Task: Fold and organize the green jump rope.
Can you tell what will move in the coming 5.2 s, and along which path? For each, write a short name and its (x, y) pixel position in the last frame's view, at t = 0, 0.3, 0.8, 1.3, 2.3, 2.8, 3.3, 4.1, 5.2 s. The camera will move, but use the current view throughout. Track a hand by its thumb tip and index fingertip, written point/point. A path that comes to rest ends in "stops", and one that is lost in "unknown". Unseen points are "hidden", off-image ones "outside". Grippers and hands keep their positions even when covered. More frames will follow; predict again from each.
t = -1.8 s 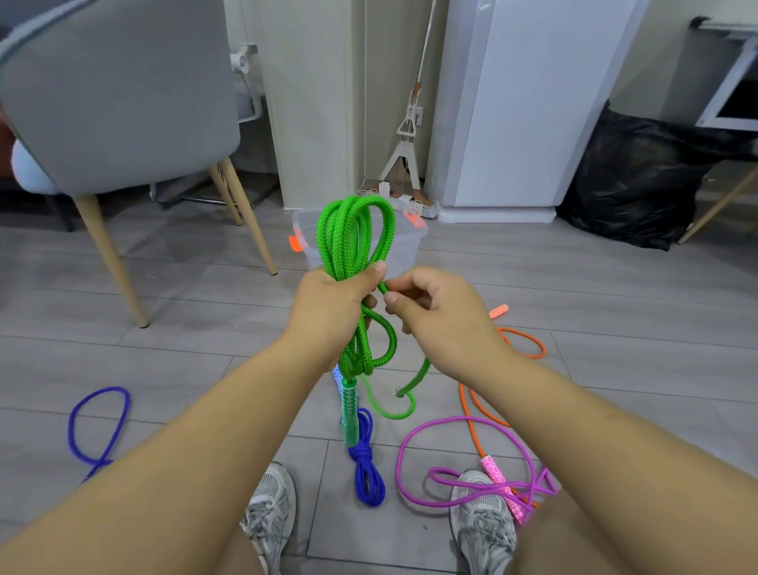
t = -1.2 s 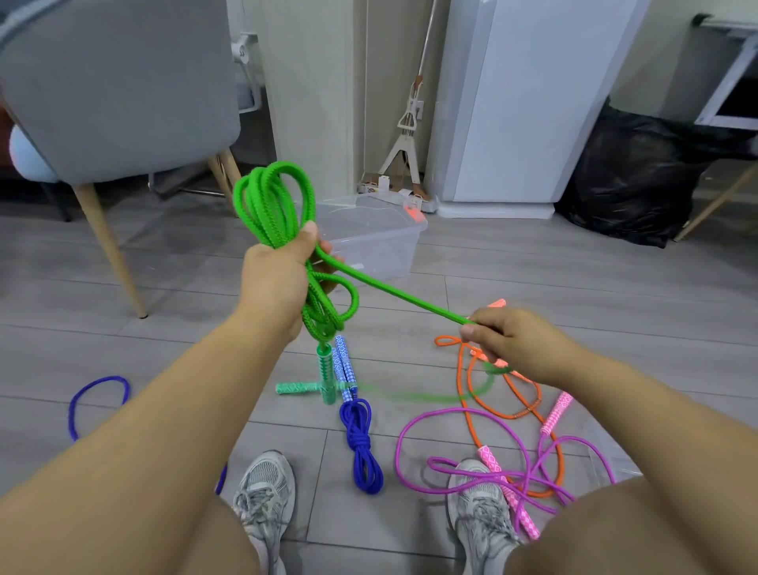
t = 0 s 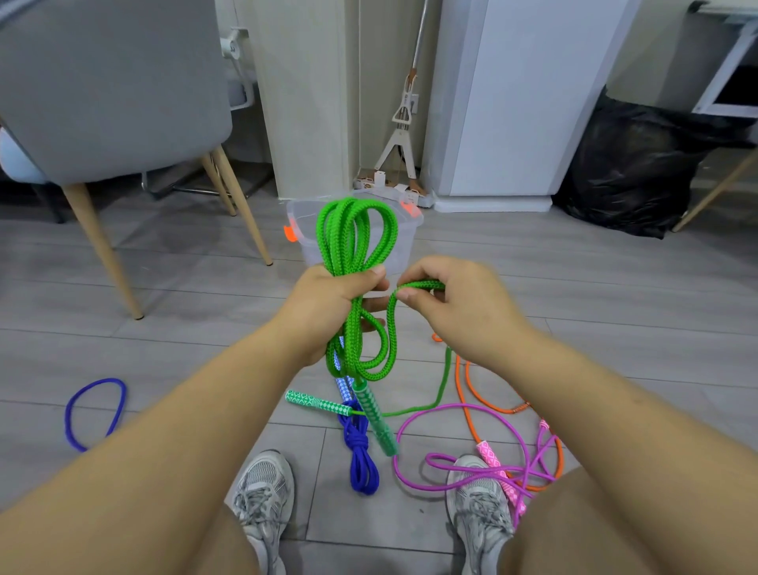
green jump rope: (355, 290) (363, 296) (364, 301) (339, 297) (366, 288) (355, 282) (391, 336) (344, 266) (368, 285)
left hand: (383, 271)/(386, 281) (391, 278)/(406, 283) (396, 284)/(392, 303) (380, 302)/(358, 308) (404, 300)/(381, 271) (396, 282)/(356, 288) (398, 361)/(381, 350) (358, 254)/(342, 272) (397, 289)/(397, 259)
right hand: (396, 287)/(394, 287) (393, 280)/(393, 274) (390, 293)/(422, 288) (444, 278)/(433, 279) (391, 313)/(399, 329) (409, 312)/(399, 318) (376, 297)/(395, 286) (383, 317)/(398, 337) (404, 313)/(406, 334)

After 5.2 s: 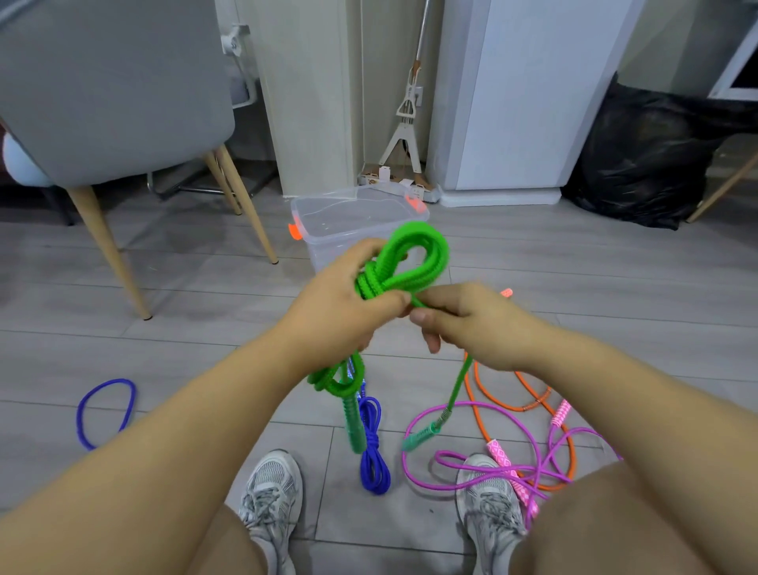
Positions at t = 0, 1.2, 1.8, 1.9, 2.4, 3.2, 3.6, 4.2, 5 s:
green jump rope: (373, 285) (390, 294) (364, 280) (380, 300) (392, 312) (381, 292) (391, 295) (396, 281) (392, 279)
left hand: (403, 288)/(403, 258) (420, 317)/(401, 306) (384, 268)/(369, 284) (387, 290)/(368, 309) (437, 342)/(404, 329) (387, 231)/(394, 271) (395, 267)/(411, 274) (411, 322)/(415, 249) (398, 310)/(398, 285)
right hand: (410, 313)/(413, 335) (430, 284)/(426, 294) (400, 308)/(406, 322) (399, 294)/(397, 302) (419, 280)/(420, 292) (395, 271)/(414, 305) (394, 261)/(405, 289) (404, 246)/(408, 261) (389, 307)/(396, 263)

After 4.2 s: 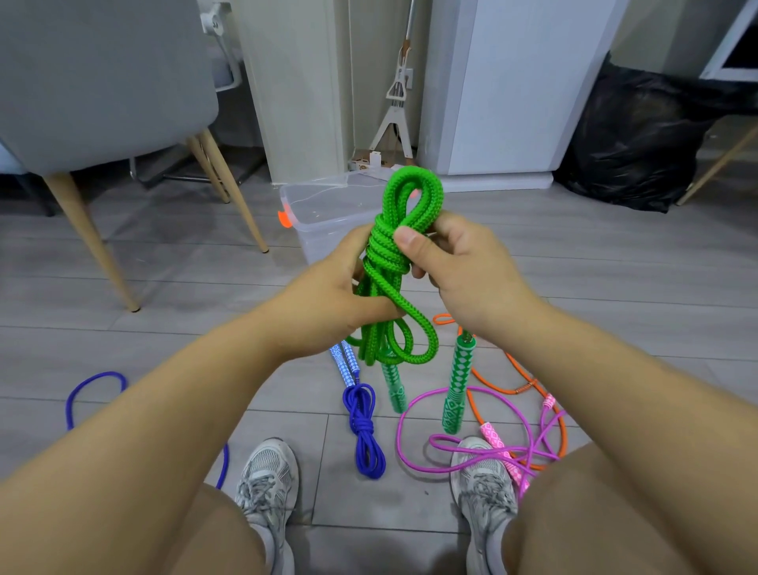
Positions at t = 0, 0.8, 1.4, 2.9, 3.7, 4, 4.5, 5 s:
green jump rope: (386, 263) (382, 261) (381, 271) (388, 249) (354, 225) (358, 222) (359, 212) (345, 196)
left hand: (402, 305)/(405, 230) (388, 293)/(389, 268) (380, 321)/(392, 283) (409, 260)/(402, 252) (367, 230)/(363, 224) (374, 231)/(371, 219) (372, 220)/(369, 214) (361, 201)/(356, 198)
right hand: (394, 227)/(398, 242) (379, 290)/(386, 244) (382, 326)/(394, 265) (377, 299)/(405, 268) (474, 256)/(483, 270) (509, 203)/(501, 212) (461, 236)/(491, 209) (445, 211)/(470, 201)

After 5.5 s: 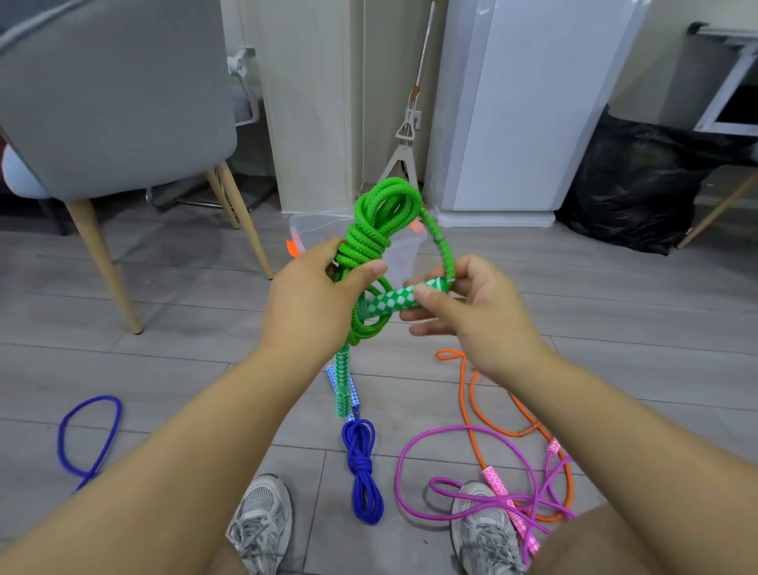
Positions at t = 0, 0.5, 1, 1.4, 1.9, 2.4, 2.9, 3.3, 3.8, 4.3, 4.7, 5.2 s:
green jump rope: (365, 255) (389, 284) (398, 317) (414, 300) (425, 315) (434, 334) (422, 350) (433, 338) (437, 343) (441, 341) (436, 340) (437, 352)
left hand: (383, 255)/(374, 260) (405, 303)/(389, 284) (405, 347)/(399, 303) (383, 339)/(387, 296) (379, 344)/(357, 330) (329, 349)/(335, 340) (358, 353)/(335, 347) (328, 344)/(335, 341) (358, 362)/(337, 379) (341, 362)/(329, 384) (325, 359)/(313, 378) (340, 393)/(336, 390)
right hand: (415, 291)/(429, 280) (410, 250)/(432, 215) (421, 277)/(445, 280) (443, 270)/(462, 267) (480, 299)/(479, 284) (498, 318)/(478, 304) (481, 338)/(471, 325) (501, 333)/(480, 327) (506, 330)/(487, 319) (513, 333)/(498, 321) (507, 336)/(494, 325) (491, 334)/(481, 340)

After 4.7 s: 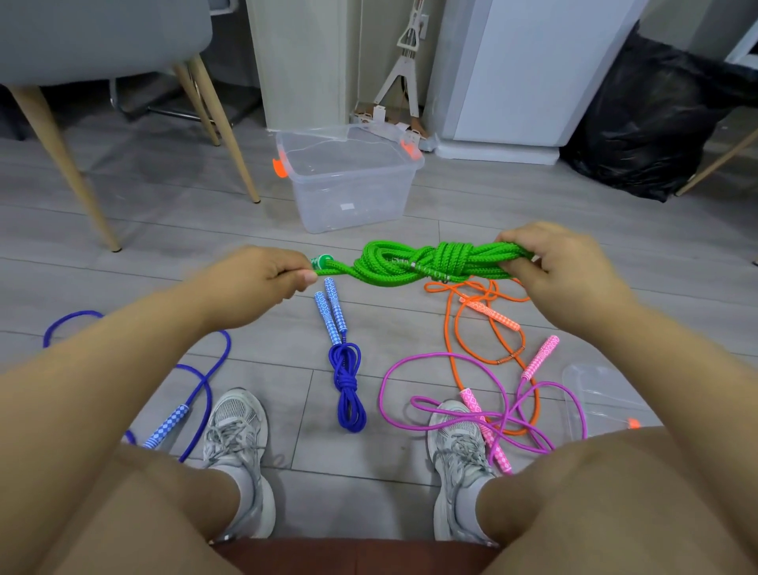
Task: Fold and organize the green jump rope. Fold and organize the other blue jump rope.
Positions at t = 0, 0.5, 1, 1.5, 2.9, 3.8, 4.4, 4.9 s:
green jump rope: (429, 262) (429, 274) (394, 309) (305, 215) (302, 346) stops
blue jump rope: (175, 405) (175, 405) (175, 405) (175, 405) (106, 384) (119, 328) (155, 297) (292, 300)
left hand: (314, 271)/(301, 291) (329, 308)/(324, 307) (273, 342)/(264, 337) (236, 296)/(225, 298) (182, 411)/(167, 404) (224, 320)/(224, 334) (221, 242)/(188, 258) (304, 232)/(286, 240)
right hand: (504, 256)/(491, 245) (489, 251)/(478, 255) (384, 267)/(389, 271) (300, 179)/(304, 183) (283, 369)/(287, 362) (247, 338)/(236, 307) (325, 248)/(345, 254) (399, 208)/(412, 225)

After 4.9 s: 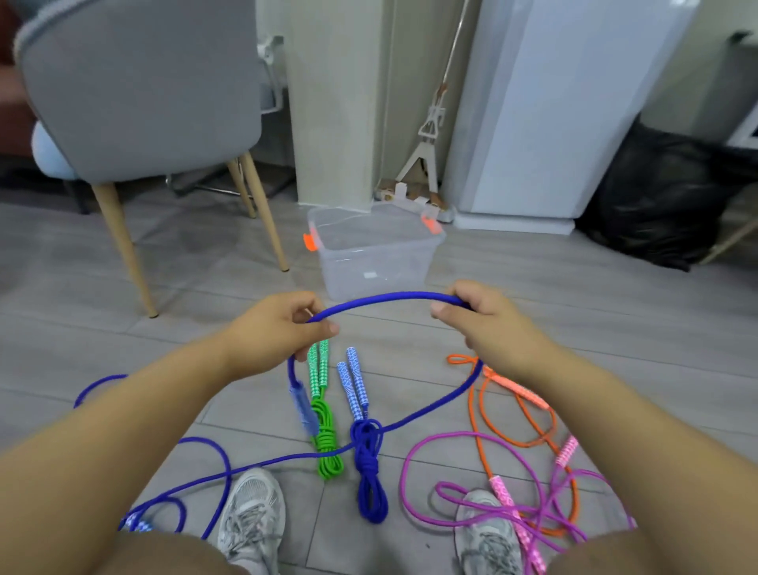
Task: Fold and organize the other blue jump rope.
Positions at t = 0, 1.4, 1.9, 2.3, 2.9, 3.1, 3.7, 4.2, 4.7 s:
blue jump rope: (338, 415) (406, 376) (385, 375) (388, 390) (344, 366) (344, 425) (399, 413) (353, 401) (298, 364)
left hand: (340, 326)/(323, 333) (308, 261)/(326, 281) (360, 252)/(377, 257) (368, 269)/(372, 295) (256, 261)/(273, 266) (304, 280)/(314, 290) (383, 307)/(396, 331) (382, 348)/(378, 329) (304, 281)/(313, 296)
right hand: (431, 306)/(443, 321) (430, 358)/(419, 366) (390, 375)/(379, 389) (394, 387)/(382, 401) (476, 397)/(479, 407) (448, 389)/(448, 399) (419, 310)/(416, 320) (423, 329)/(427, 338) (488, 327)/(467, 324)

